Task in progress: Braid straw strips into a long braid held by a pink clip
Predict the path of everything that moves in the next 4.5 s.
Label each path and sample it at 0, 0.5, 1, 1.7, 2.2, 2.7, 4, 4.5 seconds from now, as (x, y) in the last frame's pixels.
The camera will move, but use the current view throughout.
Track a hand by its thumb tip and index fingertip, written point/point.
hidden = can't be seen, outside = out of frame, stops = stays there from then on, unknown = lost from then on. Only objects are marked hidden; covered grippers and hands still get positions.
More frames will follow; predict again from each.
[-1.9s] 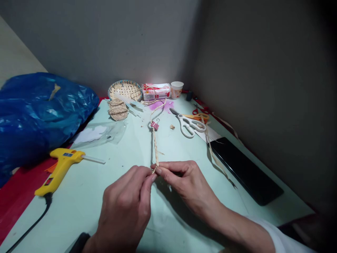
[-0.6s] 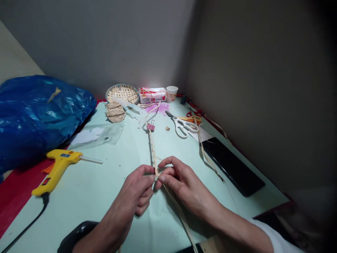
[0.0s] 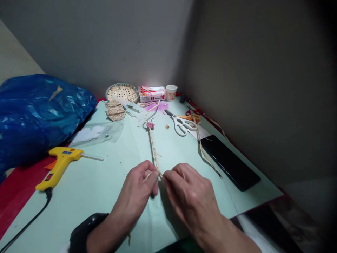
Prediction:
left hand: (158, 171)/(157, 178) (160, 172)/(157, 177) (157, 172)/(154, 171) (150, 182)/(153, 189) (154, 192)/(157, 188) (167, 178)/(163, 181) (161, 171)/(160, 187) (161, 176)/(159, 186)
right hand: (168, 181)/(165, 186) (165, 192)/(159, 186) (155, 169)/(156, 190) (155, 170)/(151, 187) (160, 171)/(160, 183) (162, 172)/(165, 185) (168, 195)/(163, 194) (161, 177)/(158, 179)

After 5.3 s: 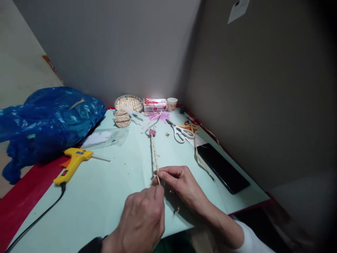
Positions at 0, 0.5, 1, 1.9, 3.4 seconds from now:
long straw strip: (198, 157) (198, 157) (198, 157) (198, 157) (189, 161)
left hand: (160, 197)/(163, 203) (166, 172)/(165, 175) (165, 173)/(162, 177) (165, 172)/(160, 178) (167, 175)/(160, 184)
right hand: (159, 173)/(154, 183) (165, 169)/(163, 182) (167, 176)/(166, 175) (166, 198)/(159, 190) (201, 164)/(198, 166)

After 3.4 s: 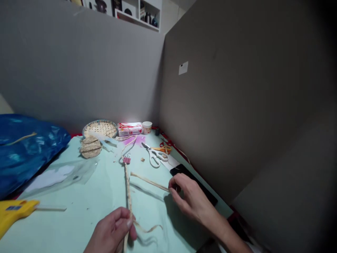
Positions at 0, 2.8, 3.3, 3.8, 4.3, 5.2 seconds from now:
straw braid: (128, 188) (114, 176) (117, 160) (122, 160) (123, 159) (123, 165)
pink binder clip: (126, 160) (122, 153) (128, 150) (127, 161) (131, 163) (126, 160)
long straw strip: (163, 188) (151, 159) (154, 157) (152, 162) (154, 162) (151, 166)
left hand: (140, 213)/(133, 226) (120, 198)/(114, 206) (120, 177)/(119, 180) (122, 175)/(122, 178) stops
right hand: (174, 189)/(172, 192) (123, 151)/(125, 152) (128, 148)/(134, 148) (126, 158)/(131, 157) (131, 160)/(135, 159) (124, 158)/(126, 159)

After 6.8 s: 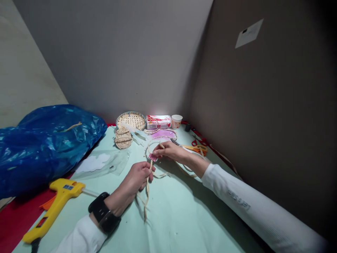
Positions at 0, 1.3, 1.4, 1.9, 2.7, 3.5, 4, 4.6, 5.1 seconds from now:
long straw strip: (185, 169) (192, 184) (196, 188) (211, 195) (215, 199) (160, 172) (160, 172) (157, 175) (158, 170)
left hand: (151, 171)/(155, 170) (157, 169)/(155, 174) stops
right hand: (152, 154)/(152, 156) (166, 150)/(164, 159) (167, 153)/(165, 164) (163, 169)/(160, 177) (161, 175)/(157, 176) (164, 170)/(162, 173) (164, 169)/(161, 170) (161, 177)/(160, 179) (165, 170)/(162, 174)

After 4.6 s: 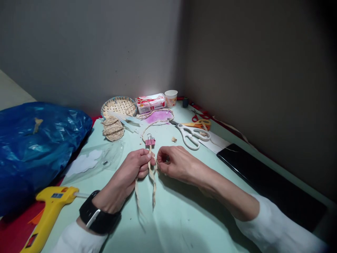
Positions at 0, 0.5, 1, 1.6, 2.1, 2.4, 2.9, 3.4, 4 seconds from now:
straw braid: (144, 132) (144, 131) (144, 131) (143, 132) (142, 133) (142, 133) (140, 133) (137, 135) (141, 132)
long straw strip: (157, 162) (157, 157) (162, 157) (201, 203) (188, 203) (186, 204) (221, 234) (203, 218) (218, 222)
right hand: (162, 164)/(161, 166) (165, 156)/(163, 160) (168, 156)/(165, 157) (161, 159)/(161, 161) (155, 161)/(158, 164) (157, 163)/(159, 166) (161, 160)/(161, 160) (158, 159)/(160, 167) (164, 158)/(162, 167)

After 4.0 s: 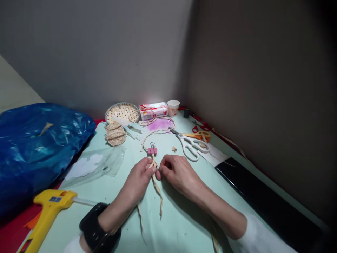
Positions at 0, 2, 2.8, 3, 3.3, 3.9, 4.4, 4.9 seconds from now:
straw braid: (144, 141) (151, 138) stops
long straw strip: (214, 238) (169, 170) (160, 200) (160, 199) (163, 193) (168, 183) (167, 181) (170, 187)

